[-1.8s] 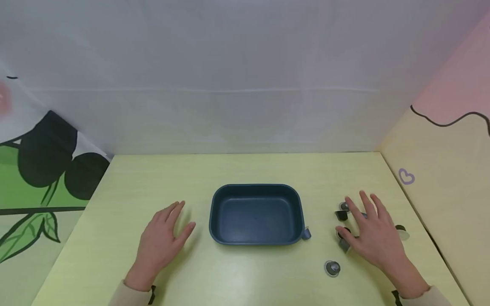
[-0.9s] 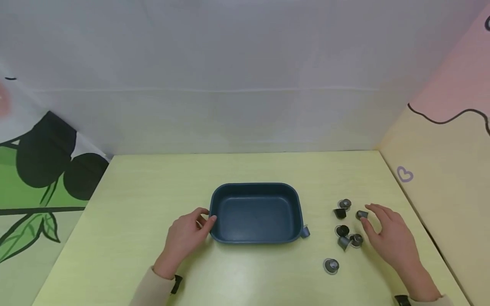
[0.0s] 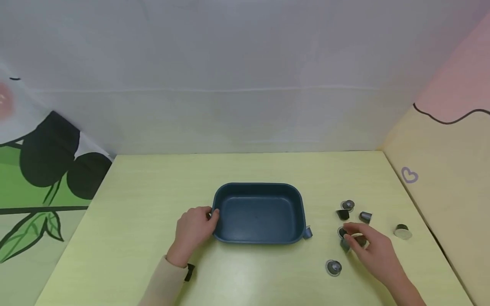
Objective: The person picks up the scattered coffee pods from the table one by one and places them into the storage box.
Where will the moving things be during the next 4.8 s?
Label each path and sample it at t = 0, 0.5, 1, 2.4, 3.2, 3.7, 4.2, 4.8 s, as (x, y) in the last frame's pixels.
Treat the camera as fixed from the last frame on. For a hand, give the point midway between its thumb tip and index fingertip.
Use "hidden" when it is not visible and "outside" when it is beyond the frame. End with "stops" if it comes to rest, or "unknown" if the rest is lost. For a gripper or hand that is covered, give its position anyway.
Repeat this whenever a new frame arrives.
dark gray coffee pod: (334, 268) (334, 268) (334, 269) (329, 251) (316, 228) (301, 214) (282, 205) (256, 188)
right hand: (336, 231) (319, 239) (321, 269) (318, 251) (307, 228) (294, 216) (274, 207) (249, 188)

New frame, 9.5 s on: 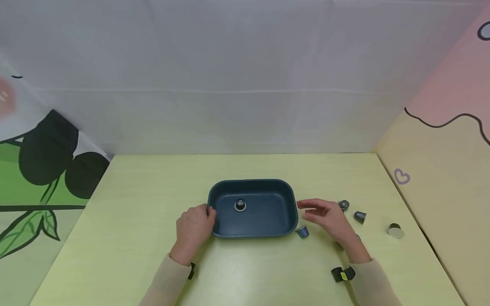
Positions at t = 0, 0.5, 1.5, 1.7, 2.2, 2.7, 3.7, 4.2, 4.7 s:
blue coffee pod: (302, 232) (302, 232) (304, 232) (305, 230) (311, 220) (309, 210) (284, 182) (269, 173) (250, 171)
right hand: (294, 209) (294, 227) (296, 232) (297, 230) (303, 220) (302, 211) (276, 184) (262, 174) (246, 171)

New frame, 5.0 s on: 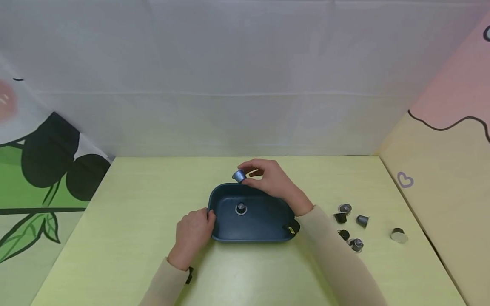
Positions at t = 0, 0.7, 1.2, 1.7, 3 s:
blue coffee pod: hidden (230, 202) (230, 206) (233, 228) (233, 228)

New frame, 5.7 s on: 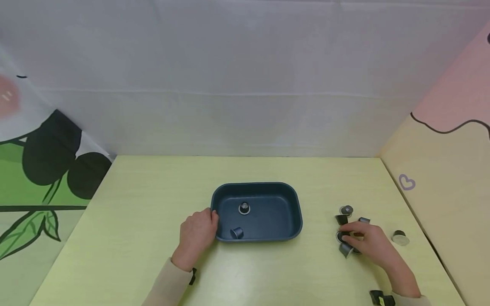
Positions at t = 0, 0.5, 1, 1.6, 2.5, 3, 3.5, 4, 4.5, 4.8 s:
black coffee pod: (343, 235) (343, 236) (344, 234) (343, 226) (314, 218) (299, 212) (282, 202) (266, 193) (253, 186) (259, 178)
right hand: (334, 233) (334, 235) (336, 231) (333, 225) (304, 219) (290, 213) (275, 202) (260, 192) (247, 183) (253, 176)

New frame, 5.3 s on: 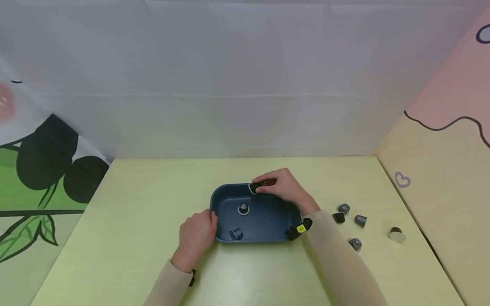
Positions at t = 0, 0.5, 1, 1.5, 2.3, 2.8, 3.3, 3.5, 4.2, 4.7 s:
black coffee pod: (254, 188) (253, 195) (254, 201) stops
right hand: (248, 186) (246, 194) (247, 197) (245, 191) (254, 181) (284, 180) (310, 188) (320, 193) (350, 218) (351, 221)

